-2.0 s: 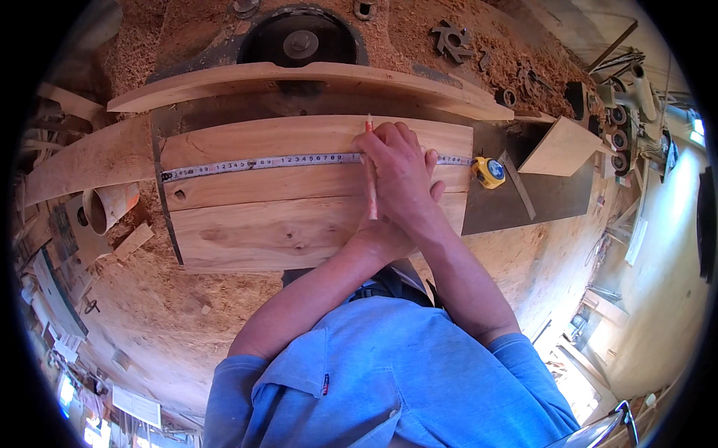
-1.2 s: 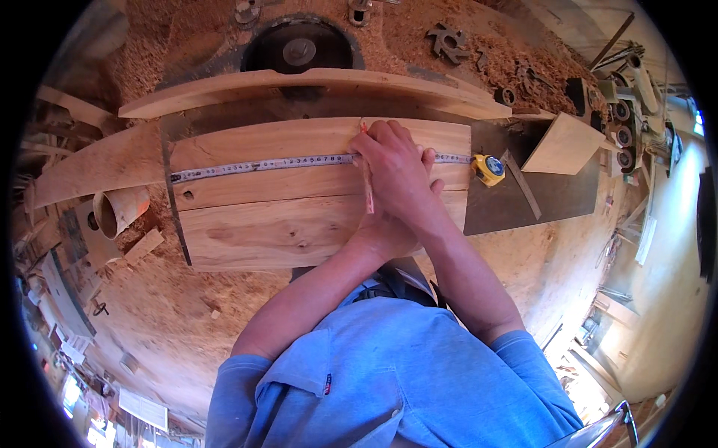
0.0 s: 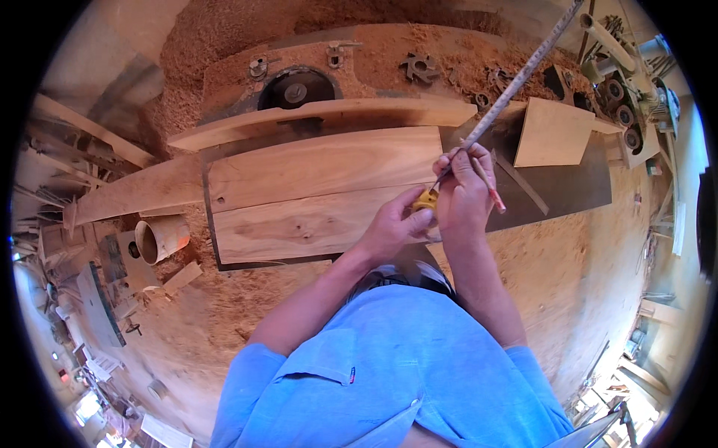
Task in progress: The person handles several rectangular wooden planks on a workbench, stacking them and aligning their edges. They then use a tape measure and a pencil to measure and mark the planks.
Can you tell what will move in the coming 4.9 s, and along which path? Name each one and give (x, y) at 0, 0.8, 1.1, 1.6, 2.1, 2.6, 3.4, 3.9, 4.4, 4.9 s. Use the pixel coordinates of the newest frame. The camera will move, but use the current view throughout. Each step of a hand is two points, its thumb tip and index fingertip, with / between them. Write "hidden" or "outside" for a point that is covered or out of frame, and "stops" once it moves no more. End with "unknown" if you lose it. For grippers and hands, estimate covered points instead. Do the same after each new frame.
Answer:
yellow tape measure with white blade: (501, 102) (357, 196) (341, 185) (347, 180) (335, 182) (334, 178) (338, 181) (346, 181) stops
red pencil: (485, 179) (480, 199) (470, 208) (411, 191) (358, 198) (386, 187) (373, 194) (371, 194) (370, 190) (367, 190)
left hand: (428, 206)/(432, 191) (222, 242)/(222, 244) (218, 219)/(212, 228) (209, 213)/(201, 224) (216, 203)/(204, 215) (216, 203)/(211, 213) (243, 198)/(236, 207) (250, 196)/(243, 203) (252, 191)/(246, 198) (252, 191)/(247, 196)
right hand: (461, 150)/(465, 145) (457, 170)/(463, 168) (447, 181)/(455, 179) (407, 181)/(404, 170) (352, 185)/(351, 179) (382, 176)/(379, 169) (370, 185)/(365, 174) (368, 184)/(364, 174) (367, 182)/(364, 171) (364, 182)/(359, 171)

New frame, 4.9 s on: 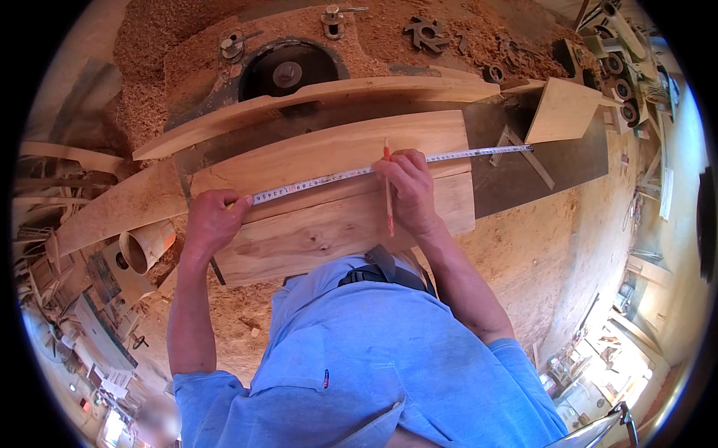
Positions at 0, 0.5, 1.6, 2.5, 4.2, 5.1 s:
yellow tape measure with white blade: (359, 172) (358, 172) (320, 182) (302, 185) stops
red pencil: (388, 188) (387, 189) (397, 193) (405, 183) stops
left hand: (247, 201)/(241, 205) (247, 200)/(242, 204) (192, 217)/(190, 226) (197, 214)/(196, 220) (202, 210)/(207, 217) (203, 210)/(206, 220)
right hand: (384, 179)/(378, 168) (383, 180)/(379, 170) (391, 175)/(388, 170) (397, 165)/(392, 165) stops

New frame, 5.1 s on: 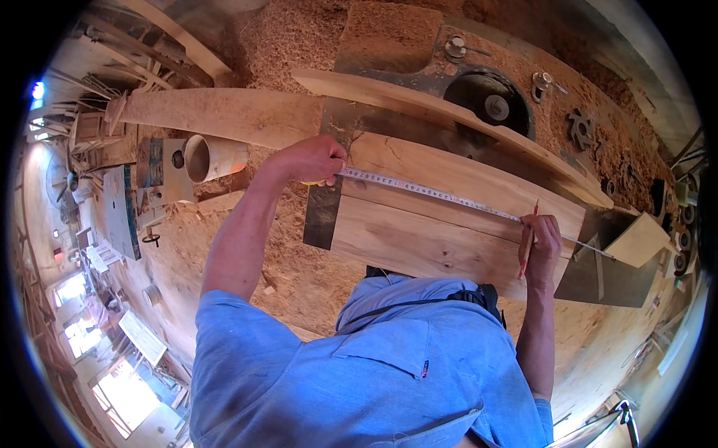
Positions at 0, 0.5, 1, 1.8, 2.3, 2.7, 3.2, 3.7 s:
yellow tape measure with white blade: (462, 202) (463, 202) (484, 208) (476, 208) stops
red pencil: (530, 241) (529, 240) (523, 239) (547, 219) (540, 207) (534, 203) stops
left hand: (343, 166)/(338, 177) (341, 167)/(335, 178) (333, 165)/(327, 176) stops
right hand: (528, 228)/(529, 222) (529, 226)/(529, 221) (523, 229)/(524, 221) (526, 207)/(523, 207) (511, 204)/(510, 207) stops

